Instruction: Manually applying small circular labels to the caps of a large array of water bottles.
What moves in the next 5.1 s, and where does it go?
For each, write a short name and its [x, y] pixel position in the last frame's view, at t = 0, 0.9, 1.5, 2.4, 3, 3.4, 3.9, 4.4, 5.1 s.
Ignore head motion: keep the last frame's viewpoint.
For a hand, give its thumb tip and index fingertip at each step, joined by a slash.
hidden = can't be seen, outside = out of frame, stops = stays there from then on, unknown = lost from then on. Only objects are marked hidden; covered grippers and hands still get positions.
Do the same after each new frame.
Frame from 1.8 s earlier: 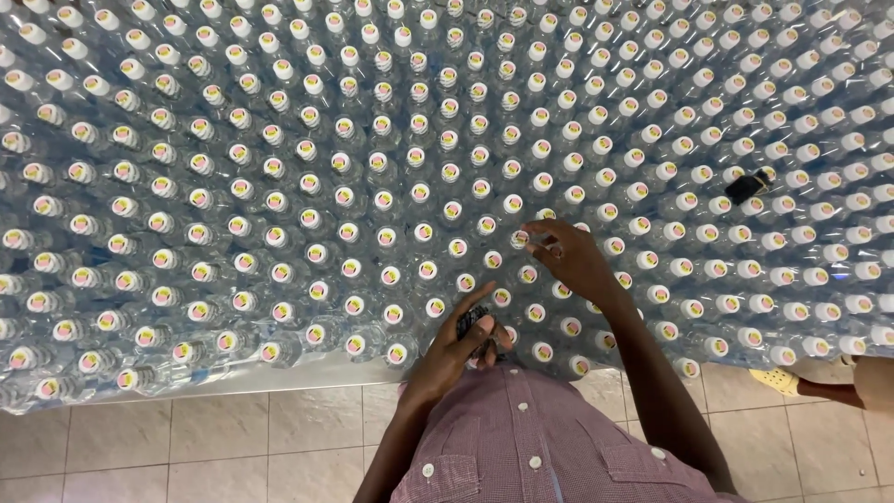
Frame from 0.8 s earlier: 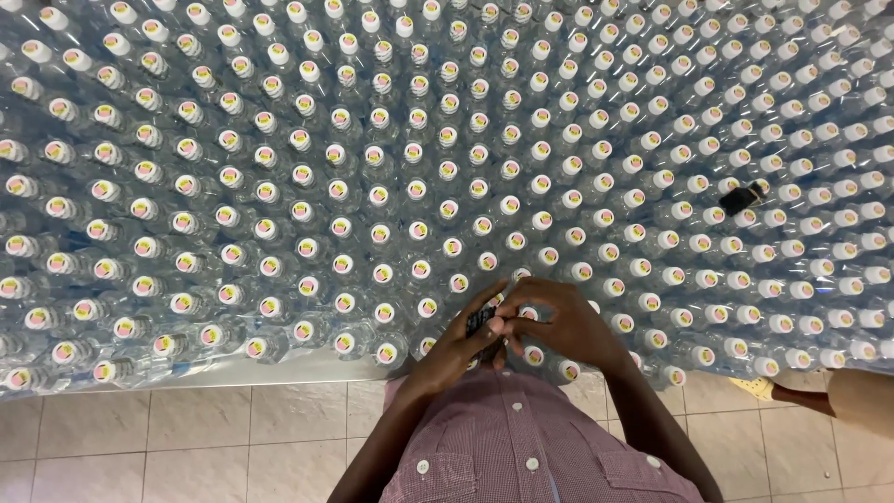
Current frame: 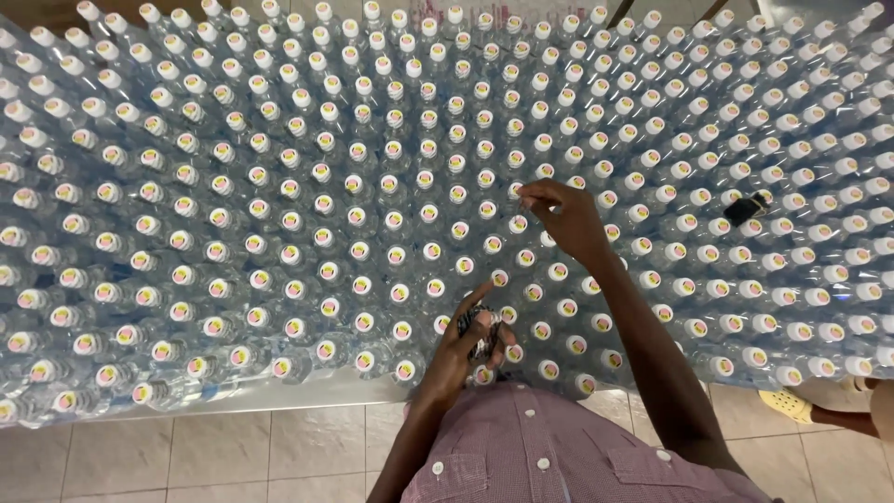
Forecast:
bundle of black-printed plastic cap seals: [479, 333] [473, 324] [473, 325] [501, 341] [476, 339] [471, 334] [482, 327] [504, 334] [478, 324]
clear plastic cap seal: [521, 197] [519, 224] [519, 223] hidden hidden hidden hidden hidden hidden
clear plastic cap seal: hidden hidden hidden hidden [554, 178] [548, 200] hidden hidden hidden
left hand: [482, 317]/[491, 282] [480, 303]/[491, 277] [482, 307]/[492, 280] [520, 344]/[532, 314] [488, 329]/[497, 296] [480, 319]/[493, 291] [487, 309]/[502, 282] [517, 318]/[535, 299] [485, 307]/[499, 278]
right hand: [528, 204]/[519, 192] [523, 231]/[518, 200] [529, 241]/[516, 208] [524, 342]/[520, 320] [559, 178]/[555, 169] [554, 209]/[551, 195] [551, 231]/[548, 205] [519, 317]/[512, 302] [567, 146]/[560, 139]

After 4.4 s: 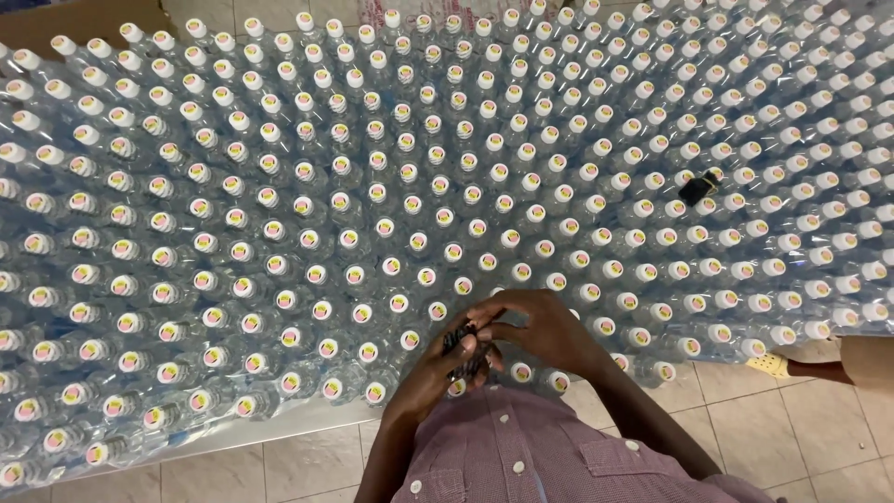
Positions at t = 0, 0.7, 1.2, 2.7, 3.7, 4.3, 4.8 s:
bundle of black-printed plastic cap seals: [465, 352] [438, 344] [434, 332] hidden [443, 338] [443, 330] [470, 324]
clear plastic cap seal: hidden [505, 152] [499, 171] hidden hidden hidden hidden
clear plastic cap seal: hidden hidden hidden hidden [494, 112] [499, 134] hidden
left hand: [474, 335]/[495, 310] [441, 327]/[456, 292] [437, 315]/[452, 286] unknown
right hand: [478, 333]/[470, 317] [513, 148]/[506, 141] [502, 175]/[501, 165] [493, 342]/[481, 309] [501, 112]/[494, 101] [496, 143]/[500, 124] [488, 326]/[483, 306]

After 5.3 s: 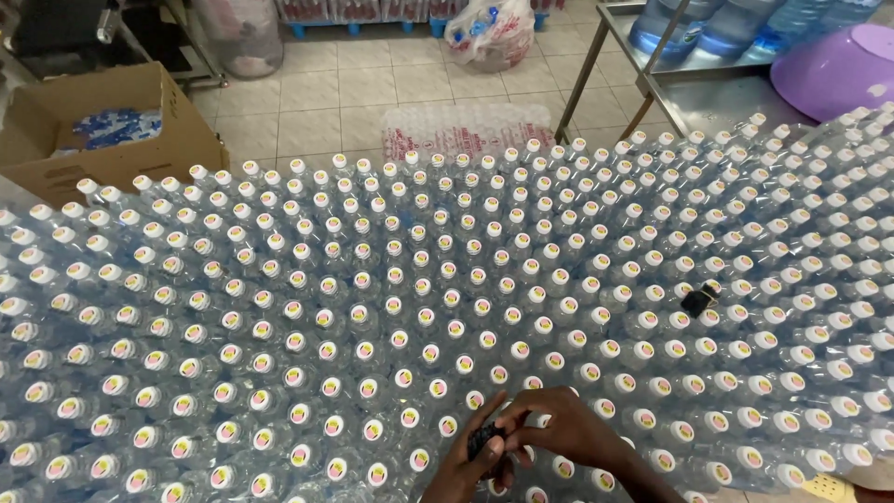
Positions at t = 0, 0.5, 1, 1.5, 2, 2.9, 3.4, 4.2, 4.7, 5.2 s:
bundle of black-printed plastic cap seals: [483, 443] [449, 441] [441, 438] [441, 431] [441, 435] [458, 437] [441, 435] [443, 434] [472, 483] outside
clear plastic cap seal: hidden hidden hidden hidden hidden [483, 384] [491, 186] hidden hidden hidden
left hand: [500, 433]/[502, 392] [456, 424]/[456, 385] [443, 416]/[445, 384] [448, 414]/[451, 382] [448, 418]/[449, 382] [468, 423]/[475, 389] [446, 416]/[451, 388] [451, 414]/[456, 385] [483, 469]/[478, 416] outside/[592, 490]
right hand: [505, 436]/[503, 427] [500, 244]/[494, 234] [493, 221]/[494, 215] [496, 233]/[497, 229] [509, 242]/[502, 223] [490, 383]/[479, 374] [491, 180]/[487, 175] [491, 213]/[489, 177] [509, 432]/[491, 404] outside

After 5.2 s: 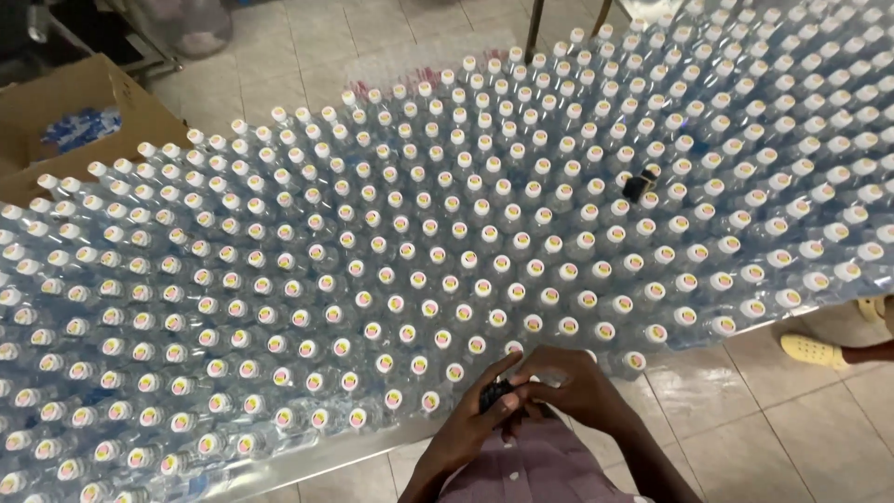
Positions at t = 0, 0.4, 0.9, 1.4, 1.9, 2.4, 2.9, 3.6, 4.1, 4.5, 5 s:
bundle of black-printed plastic cap seals: [494, 397] [530, 416] [555, 477] outside [490, 499] [477, 480] [508, 496] [518, 451] [547, 476] [529, 443] [540, 434]
clear plastic cap seal: hidden [551, 388] [532, 362] [500, 380] hidden hidden hidden hidden hidden hidden hidden
clear plastic cap seal: hidden hidden hidden hidden hidden hidden hidden [542, 369] [543, 389] hidden hidden
left hand: [515, 391]/[521, 352] [553, 414]/[547, 375] [566, 466]/[554, 429] [553, 493]/[540, 453] [501, 487]/[500, 445] [491, 477]/[495, 436] [530, 493]/[534, 443] [532, 441]/[524, 407] [545, 453]/[551, 397] [534, 422]/[526, 390] [559, 428]/[529, 384]
right hand: [516, 390]/[513, 384] [566, 395]/[557, 383] [542, 362]/[529, 353] [508, 382]/[495, 377] [505, 387]/[485, 360] [515, 414]/[502, 387] outside/[523, 472] [553, 378]/[539, 361] [548, 398]/[540, 377] [543, 398]/[540, 364] [541, 399]/[535, 366]

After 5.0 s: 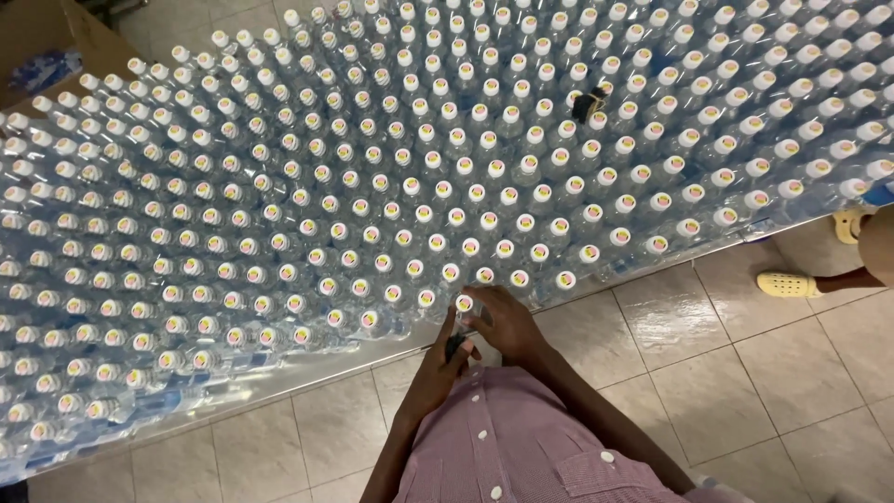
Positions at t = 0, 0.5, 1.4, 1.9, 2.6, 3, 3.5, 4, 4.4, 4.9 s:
bundle of black-printed plastic cap seals: [455, 347] [434, 348] [435, 359] [424, 358] [421, 358] [423, 359] [424, 356] [492, 350] [515, 349] [417, 329]
clear plastic cap seal: hidden hidden [458, 325] [426, 271] [436, 273] [440, 274] [437, 279] hidden hidden hidden
left hand: [469, 340]/[452, 303] [445, 341]/[435, 310] [449, 354]/[458, 321] [435, 352]/[433, 319] [434, 353]/[435, 324] [433, 352]/[435, 324] [434, 346]/[438, 316] [509, 347]/[500, 303] [526, 339]/[523, 301] [418, 316]/[412, 286]
right hand: [466, 318]/[462, 289] [467, 321]/[469, 288] [468, 329]/[458, 311] [435, 272]/[418, 265] [450, 277]/[424, 266] [452, 284]/[428, 273] [462, 290]/[441, 268] [508, 352]/[495, 335] [530, 338]/[523, 322] [458, 251]/[452, 239]

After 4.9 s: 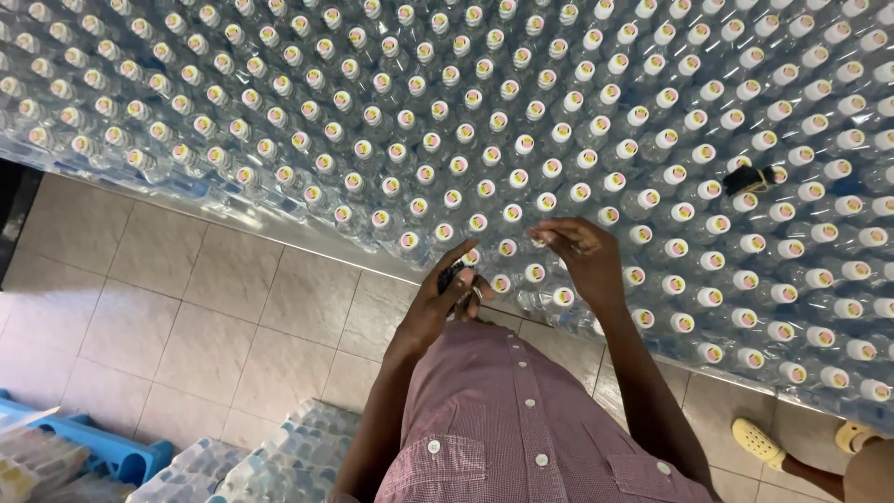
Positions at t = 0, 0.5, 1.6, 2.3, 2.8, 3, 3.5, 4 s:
bundle of black-printed plastic cap seals: [455, 284] [449, 254] [457, 213] [495, 242] [491, 232] [500, 235] [496, 235] [481, 229]
clear plastic cap seal: [536, 238] [509, 207] [513, 206] hidden hidden hidden hidden hidden
clear plastic cap seal: hidden hidden hidden hidden [536, 174] [521, 147] [517, 170] [517, 171]
left hand: [466, 274]/[475, 241] [458, 242]/[474, 213] [465, 201]/[484, 175] [511, 248]/[528, 205] [503, 218]/[505, 190] [506, 210]/[504, 194] [499, 208]/[502, 194] [482, 205]/[493, 188]
right hand: [540, 239]/[541, 224] [515, 208]/[506, 198] [514, 218]/[510, 189] [508, 251]/[511, 233] [543, 184]/[542, 168] [532, 149]/[525, 135] [520, 176]/[519, 171] [519, 184]/[518, 159]

